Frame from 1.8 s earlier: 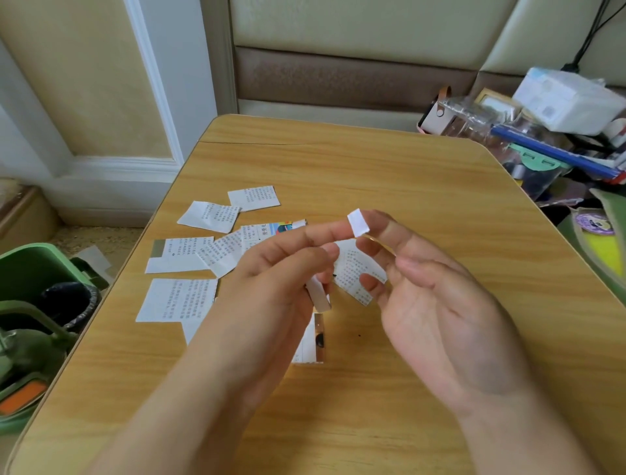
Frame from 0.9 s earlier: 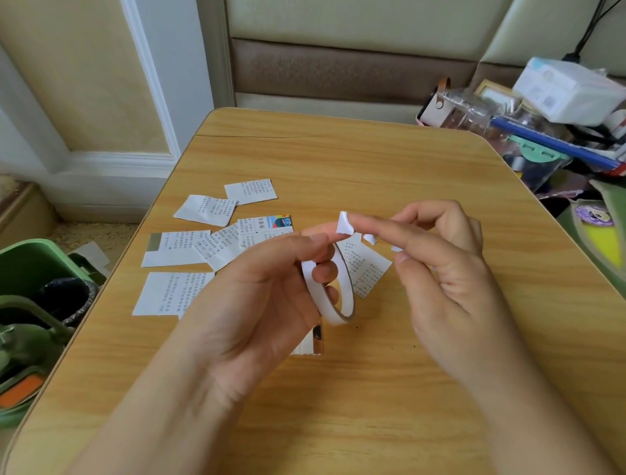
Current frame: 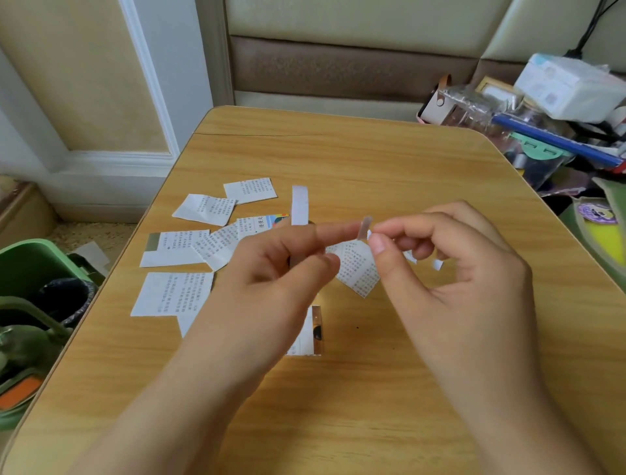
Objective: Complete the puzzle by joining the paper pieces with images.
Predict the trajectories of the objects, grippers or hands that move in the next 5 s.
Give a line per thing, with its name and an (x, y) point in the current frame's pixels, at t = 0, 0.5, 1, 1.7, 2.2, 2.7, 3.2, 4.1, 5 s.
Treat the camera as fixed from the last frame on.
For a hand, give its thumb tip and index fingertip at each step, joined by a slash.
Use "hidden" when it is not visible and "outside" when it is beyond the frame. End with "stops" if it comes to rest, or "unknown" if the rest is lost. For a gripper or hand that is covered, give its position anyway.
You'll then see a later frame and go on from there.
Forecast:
white double-sided tape roll: (300, 220) (311, 221) (317, 222) (321, 223) (319, 225) (329, 250) (324, 231) stops
small piece of double-sided tape: (365, 228) (379, 234) (375, 239) (377, 240) stops
left hand: (341, 256)/(383, 221) (354, 263)/(403, 241) (355, 255)/(404, 237) (351, 260)/(402, 237) (355, 257)/(393, 244) (347, 262)/(396, 245) (363, 270)/(412, 251) (358, 264)/(407, 229) (355, 265)/(403, 227)
right hand: (377, 240)/(371, 243) (375, 248)/(370, 251) (373, 251)/(368, 256) (370, 255)/(370, 254) (374, 254)/(371, 259) (381, 244)/(374, 251) (374, 255)/(370, 257) (367, 255)/(372, 259) (369, 253)/(373, 251)

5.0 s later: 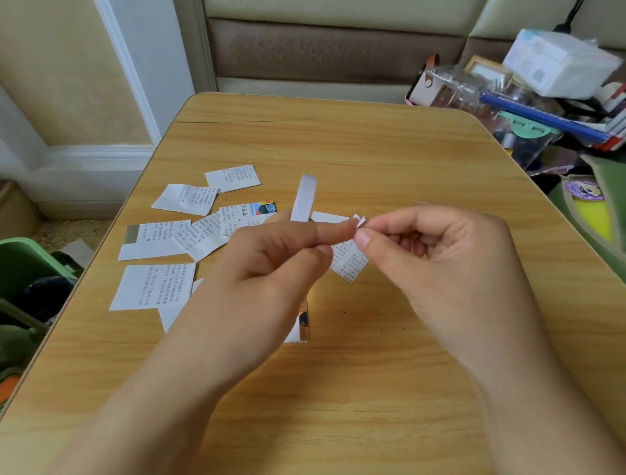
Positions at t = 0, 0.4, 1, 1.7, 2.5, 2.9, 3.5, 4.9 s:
white double-sided tape roll: (302, 209) (303, 212) (304, 210) (315, 242) (307, 211) stops
left hand: (333, 246)/(380, 204) (340, 242)/(382, 225) (345, 240)/(384, 220) (331, 251)/(382, 235) (338, 247)/(386, 214) (334, 247)/(379, 216) (338, 244)/(380, 216) (331, 246)/(378, 216)
right hand: (350, 235)/(354, 232) (352, 235)/(355, 241) (349, 236)/(354, 243) (358, 234)/(359, 250) (348, 234)/(355, 243) stops

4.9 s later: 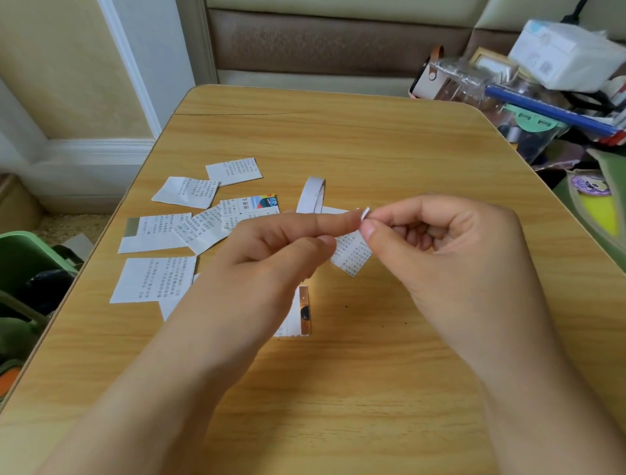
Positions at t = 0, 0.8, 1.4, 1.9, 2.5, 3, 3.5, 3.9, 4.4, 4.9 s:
white double-sided tape roll: (311, 204) (312, 244) (319, 247) (312, 241) (305, 235) (299, 233) (286, 227) (290, 224) (274, 195) (219, 188)
small piece of double-sided tape: (365, 214) (360, 209) (363, 209) (362, 206) (353, 200) (353, 206) (342, 211) (344, 223) (346, 232) (408, 208)
white tape backing scrap: hidden hidden hidden hidden (386, 191) (379, 229) (377, 237) stops
left hand: (334, 239)/(382, 207) (330, 241)/(379, 220) (333, 260)/(376, 230) (328, 242)/(377, 218) (323, 235)/(371, 214) (325, 230)/(369, 216) (310, 219)/(360, 219) (321, 209)/(354, 226) (323, 205)/(357, 233) (283, 209)/(307, 176)
right hand: (357, 226)/(360, 234) (363, 219)/(359, 225) (367, 222)/(361, 229) (356, 228)/(360, 221) (385, 196)/(387, 208) (382, 218)/(383, 222) (380, 185)/(360, 181) (346, 223)/(338, 218) (345, 238)/(343, 237) (382, 221)/(374, 205)

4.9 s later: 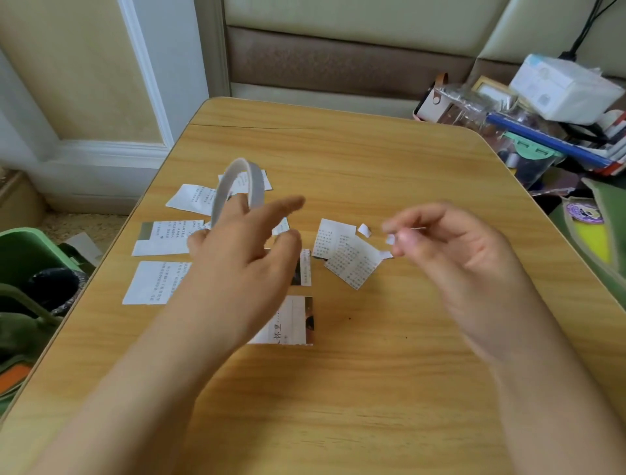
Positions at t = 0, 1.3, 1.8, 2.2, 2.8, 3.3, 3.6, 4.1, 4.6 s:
white double-sided tape roll: (238, 200) (267, 225) (267, 227) (271, 228) (263, 228) stops
small piece of double-sided tape: (415, 229) (342, 280) (340, 289) (339, 290) (340, 289) hidden hidden hidden hidden
white tape backing scrap: (386, 255) (386, 255) (386, 255) (386, 255) (386, 255) (386, 255) (365, 284) (349, 295) (351, 294)
paper piece with printed text: (354, 261) (340, 295) stops
left hand: (297, 223)/(320, 193) (332, 278)/(322, 260) (329, 277)/(325, 267) (340, 273)/(324, 269) stops
right hand: (390, 240)/(383, 224) (368, 273)/(338, 284) (368, 283)/(335, 290) (364, 285)/(333, 291) (367, 277)/(333, 267) (355, 294)/(341, 296) (384, 278)/(354, 259) (384, 293)/(337, 281) (335, 291)/(345, 289)

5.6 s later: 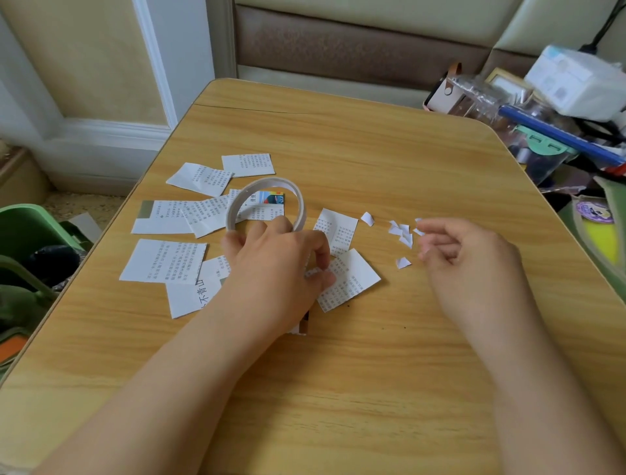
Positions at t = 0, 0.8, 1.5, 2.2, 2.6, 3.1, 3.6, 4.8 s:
white double-sided tape roll: (266, 211) (266, 210) (252, 206) (260, 209) (259, 208) (260, 208) (263, 210) (244, 187)
paper piece with printed text: (346, 279) (340, 282) (339, 279) (337, 280) (345, 288) (340, 285) (343, 281) (364, 236)
text paper piece with a dark picture corner: (335, 230) (335, 230) (331, 230) (374, 256) (362, 264) (351, 274) (350, 273) (363, 233)
left hand: (339, 257)/(326, 252) (337, 260)/(328, 252) (326, 252)/(312, 240) (334, 258)/(320, 241) (326, 252)/(326, 244) (325, 253)/(323, 245) (330, 254)/(325, 243) (317, 208)/(316, 226)
right hand: (430, 241)/(406, 227) (370, 271)/(357, 270) (317, 240)/(328, 208) (371, 239)/(362, 256) (355, 245)/(360, 258) (342, 260)/(359, 272) (341, 266)/(351, 262) (377, 223)/(388, 237)

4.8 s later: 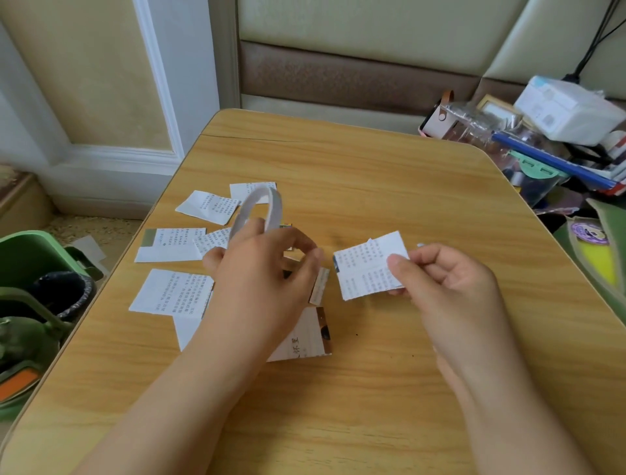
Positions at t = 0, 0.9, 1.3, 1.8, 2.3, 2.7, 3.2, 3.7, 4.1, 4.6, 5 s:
white double-sided tape roll: (256, 222) (295, 225) (296, 227) (294, 232) (301, 235) (298, 235) (299, 229) (324, 239) (316, 242) (327, 248) (327, 249)
paper piece with printed text: (371, 267) (374, 254) (377, 255) (373, 251) (375, 253) (372, 255) (371, 284) (380, 261) (378, 280) stops
text paper piece with a dark picture corner: (371, 265) (373, 253) (377, 257) (373, 251) (375, 253) (373, 254) (372, 283) (382, 261) (379, 279) stops
left hand: (325, 241)/(326, 259) (360, 233)/(346, 261) (366, 231)/(349, 262) (351, 232)/(351, 259) (351, 232)/(350, 268) (349, 232)/(345, 268) (369, 248)/(347, 270) (388, 255)/(372, 275) (382, 258)/(372, 262) (383, 257)/(382, 258) (375, 260)/(381, 260)
right hand: (383, 254)/(394, 269) (386, 242)/(394, 249) (387, 243)/(401, 258) (407, 238)/(409, 249) (402, 232)/(411, 252) (406, 229)/(409, 259) (383, 250)/(401, 263) (399, 249)/(402, 247) (389, 257)/(395, 262) stops

